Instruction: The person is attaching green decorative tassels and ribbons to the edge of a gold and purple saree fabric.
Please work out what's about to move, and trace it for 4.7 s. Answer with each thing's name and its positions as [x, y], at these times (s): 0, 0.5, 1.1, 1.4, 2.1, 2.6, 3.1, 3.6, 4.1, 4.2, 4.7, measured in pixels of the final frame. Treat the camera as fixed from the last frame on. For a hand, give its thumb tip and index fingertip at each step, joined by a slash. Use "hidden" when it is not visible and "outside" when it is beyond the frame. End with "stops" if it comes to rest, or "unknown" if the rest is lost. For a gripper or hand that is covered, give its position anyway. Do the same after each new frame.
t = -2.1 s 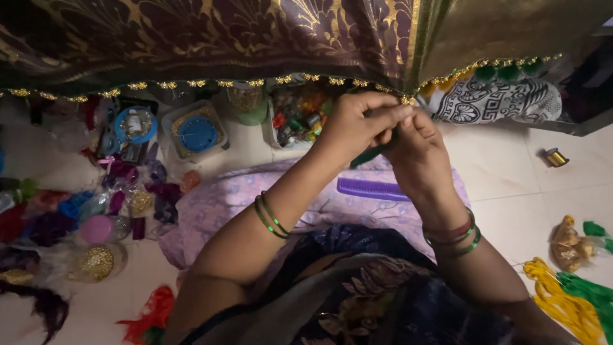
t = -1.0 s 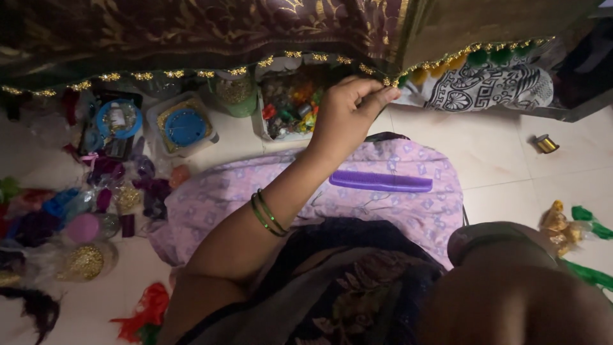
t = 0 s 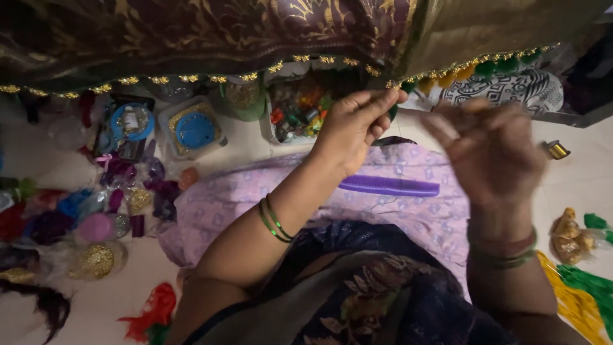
green tassel thread bundle: [392, 112] [394, 112] [397, 113] [396, 113] [363, 143] [363, 141] [364, 139] [364, 137] [360, 112] [351, 114] [352, 112]
left hand: [389, 96]/[401, 97] [395, 105]/[405, 102] [395, 98]/[406, 102] [394, 99]/[406, 100] [404, 107]/[405, 110] [388, 108]/[392, 108] [370, 106]/[374, 88] [380, 106]/[383, 102] [383, 109]/[386, 101] [383, 110]/[383, 100] [367, 104]/[374, 90]
right hand: [507, 123]/[493, 124] [397, 145]/[388, 120] [426, 163]/[428, 129] [435, 171]/[440, 138] [434, 121]/[433, 107] [399, 104]/[382, 95] [372, 70]/[369, 70] [397, 111]/[403, 88] [432, 124]/[421, 118] [430, 124]/[416, 118] [378, 72]/[374, 63]

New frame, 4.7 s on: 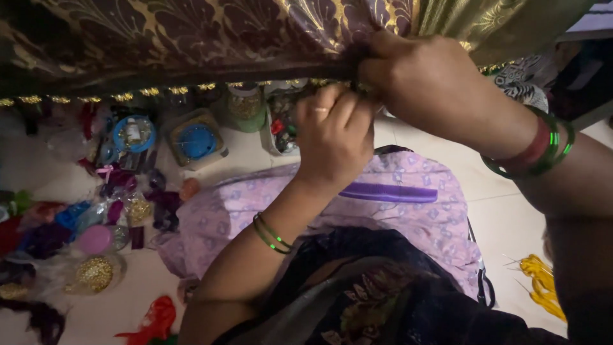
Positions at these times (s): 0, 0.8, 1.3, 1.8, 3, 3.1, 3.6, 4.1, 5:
green tassel thread bundle: [352, 121] [355, 119] [359, 119] [364, 119] [365, 136] [364, 135] [367, 129] [370, 133] [374, 139]
left hand: [366, 113]/[373, 100] [380, 116]/[377, 107] [370, 111]/[367, 103] [390, 113]/[384, 104] [391, 128]/[387, 119] [393, 127]/[388, 120] [396, 123]/[389, 117] [384, 115]/[379, 113] [397, 136]/[394, 129]
right hand: [376, 83]/[373, 75] [411, 119]/[394, 114] [383, 88]/[379, 81] [405, 98]/[406, 97] [398, 109]/[402, 106] [398, 112]/[404, 108] [406, 114]/[404, 104] [396, 118]/[390, 107] [413, 98]/[425, 97]

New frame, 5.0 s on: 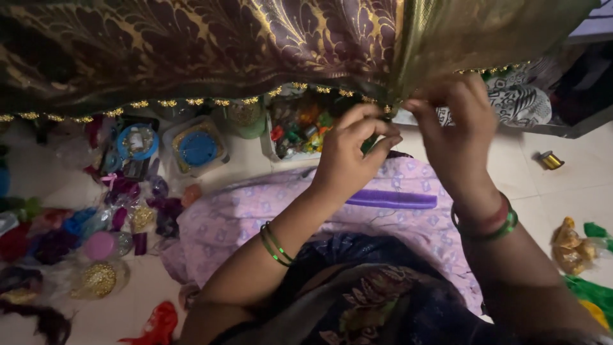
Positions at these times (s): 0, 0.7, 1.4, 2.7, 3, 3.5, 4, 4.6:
green tassel thread bundle: [370, 143] [389, 150] [384, 133] [360, 135] [382, 131] [366, 139] [393, 137] [361, 131]
left hand: [393, 140]/[390, 133] [377, 130]/[404, 105] [379, 118]/[372, 119] [388, 127]/[382, 125] [392, 128]/[383, 122] [400, 137]/[396, 131] [378, 122]/[383, 120] [386, 135]/[383, 132]
right hand: [408, 103]/[419, 102] [407, 139]/[408, 134] [420, 130]/[402, 123] [402, 125]/[395, 116] [405, 122]/[400, 115] [431, 129]/[433, 121] [428, 130]/[439, 127] [389, 166]/[389, 159]

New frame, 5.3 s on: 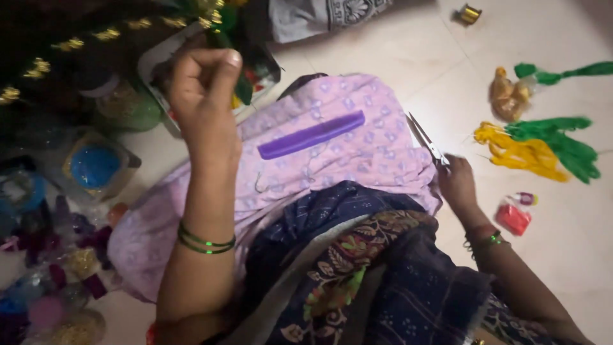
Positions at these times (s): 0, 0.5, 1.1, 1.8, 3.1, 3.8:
green tassel thread bundle: [239, 84] [233, 74] [224, 93] [210, 75] [238, 97] [240, 98]
black-handled scissors: [434, 153] [437, 175] [373, 114] [338, 107] [272, 65] [288, 69]
left hand: [236, 61]/[229, 62] [243, 58]/[237, 62] [213, 65]/[208, 69] [207, 74]/[200, 73] [231, 68]/[239, 69] [233, 70]/[237, 67]
right hand: [436, 172]/[439, 164] [438, 198]/[440, 201] [398, 145]/[400, 136] [374, 131]/[384, 115] [339, 102]/[362, 56] [346, 106]/[360, 66]

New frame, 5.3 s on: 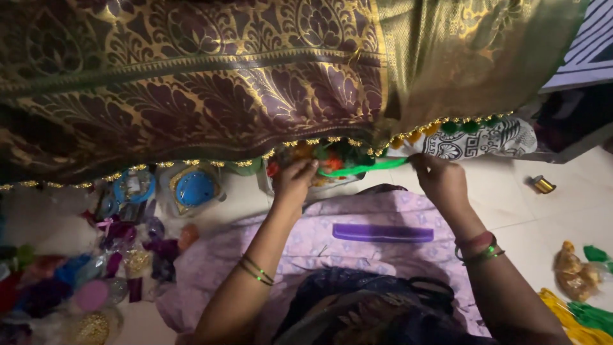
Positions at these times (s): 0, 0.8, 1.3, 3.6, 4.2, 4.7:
gold and purple saree: [297, 77] [297, 77] [299, 100] hidden [295, 95] [295, 95]
green tassel thread bundle: [364, 169] [375, 193] [526, 228] [443, 245] [427, 243] [426, 234]
left hand: [315, 162]/[321, 162] [367, 210]/[360, 205] [367, 146]/[363, 137] unknown
right hand: [413, 161]/[409, 158] [389, 181]/[388, 176] [544, 208]/[536, 211] unknown

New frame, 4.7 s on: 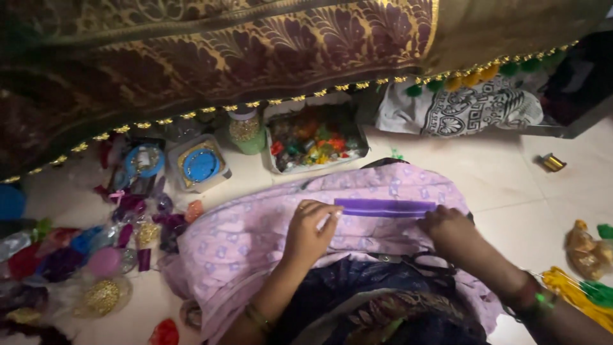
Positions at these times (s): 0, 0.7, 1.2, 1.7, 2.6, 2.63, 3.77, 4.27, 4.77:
gold and purple saree: [321, 48] [321, 48] [321, 48] [313, 76] [293, 84] [291, 84] [284, 87] [299, 79] [313, 86]
green tassel thread bundle: [438, 213] [438, 193] [406, 199] [404, 182] [383, 173] [383, 173] [397, 153] [478, 80] hidden
left hand: [337, 214]/[337, 208] [348, 228]/[344, 229] [394, 113]/[393, 99] [407, 109]/[422, 118] [388, 129]/[386, 122] [389, 129]/[386, 122] [397, 114]/[416, 118] [397, 117]/[415, 121] [411, 150]/[417, 144]
right hand: [431, 236]/[427, 230] [551, 147]/[550, 151] [434, 181]/[435, 172] [429, 163]/[434, 157] [406, 149]/[404, 144] [406, 149]/[403, 144] [430, 105]/[443, 95] unknown

